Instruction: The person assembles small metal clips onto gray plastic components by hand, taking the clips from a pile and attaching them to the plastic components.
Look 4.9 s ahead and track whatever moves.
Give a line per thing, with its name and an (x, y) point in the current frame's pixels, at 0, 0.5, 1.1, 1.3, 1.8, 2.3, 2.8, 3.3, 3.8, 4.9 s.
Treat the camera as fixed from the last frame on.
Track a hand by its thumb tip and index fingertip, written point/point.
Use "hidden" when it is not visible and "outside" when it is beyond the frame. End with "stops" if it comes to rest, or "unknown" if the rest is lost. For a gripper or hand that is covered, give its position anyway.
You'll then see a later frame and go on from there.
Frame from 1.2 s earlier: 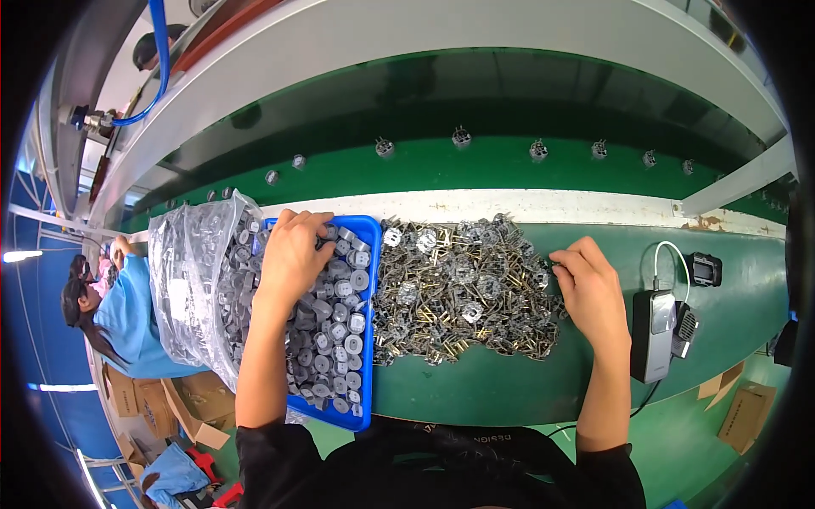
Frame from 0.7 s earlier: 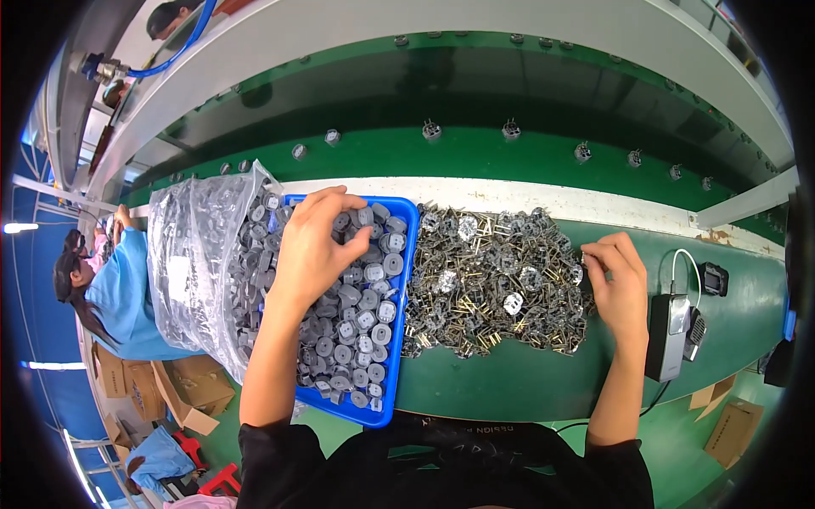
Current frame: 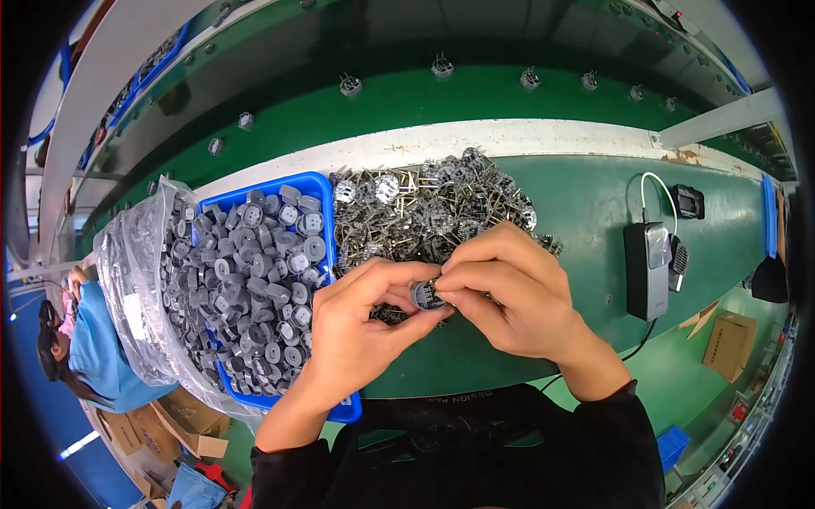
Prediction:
gray round plastic component: (424, 295) (446, 281) (458, 280) (459, 282) (347, 66) (368, 65) stops
gray round plastic component: (246, 121) (246, 121) (246, 121) (246, 121) (246, 121) (246, 121) (285, 104) (395, 250) (444, 297) (431, 279)
small metal clip: (433, 289) (451, 283) (474, 275) (471, 276) (345, 67) (364, 61) stops
small metal clip: hidden hidden hidden hidden (553, 259) (575, 231) (559, 202) (490, 235) (480, 278) (479, 268)
left hand: (440, 313)/(430, 270) (423, 307)/(425, 255) (438, 303)/(445, 249) (444, 305)/(452, 251) (313, 77)/(316, 70) (276, 85)/(280, 73) (293, 107)/(295, 91) (399, 258)/(417, 223) (442, 317)/(447, 263) (431, 308)/(433, 256)
right hand: (447, 290)/(452, 278) (440, 289)/(449, 276) (459, 280)/(471, 270) (465, 276)/(474, 269) (564, 262)/(575, 236) (580, 237)/(571, 230) (553, 208)/(549, 190) (489, 245)/(498, 238) (475, 285)/(484, 269) (455, 289)/(461, 275)

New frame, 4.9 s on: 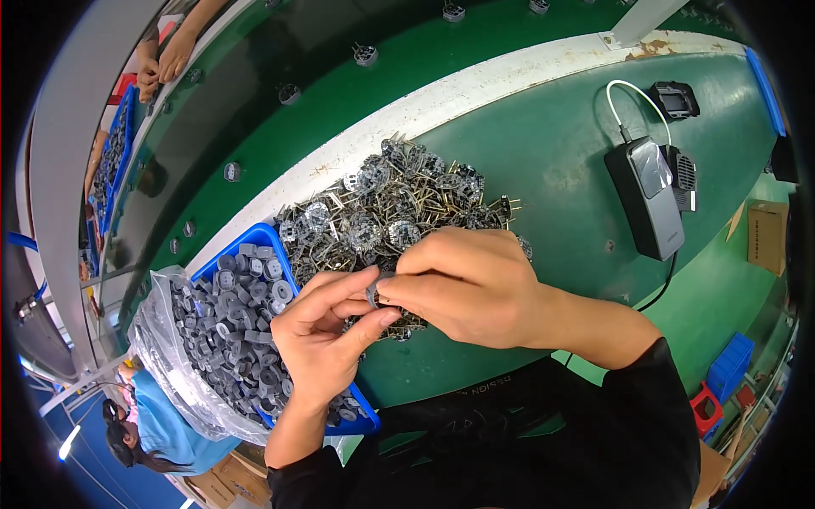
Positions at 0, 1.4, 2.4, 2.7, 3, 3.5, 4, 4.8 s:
gray round plastic component: (378, 293) (262, 143) (293, 112) stops
gray round plastic component: (232, 171) hidden (262, 181) (335, 255) (391, 299) (401, 291) (260, 149) (281, 128)
gray round plastic component: (190, 229) (190, 229) (190, 229) (190, 229) (190, 229) (190, 229) (207, 209) (238, 178)
small metal clip: (383, 288) (266, 141) (290, 107) stops
small metal clip: hidden (500, 208) (486, 149) (455, 189) (433, 271) (408, 288) (264, 146) (279, 121)
left hand: (391, 319)/(372, 270) (266, 144)/(263, 138) (278, 192)/(274, 165) (347, 292)/(346, 220) (404, 325)/(387, 271) (423, 308)/(403, 255) (268, 150)/(265, 131) (242, 183)/(230, 167)
right hand: (405, 296)/(395, 285) (513, 207)/(531, 196) (494, 153)/(478, 141) (467, 193)/(438, 190) (445, 266)/(425, 259) (416, 285)/(415, 276) (488, 148)/(474, 129) (459, 181)/(450, 163)

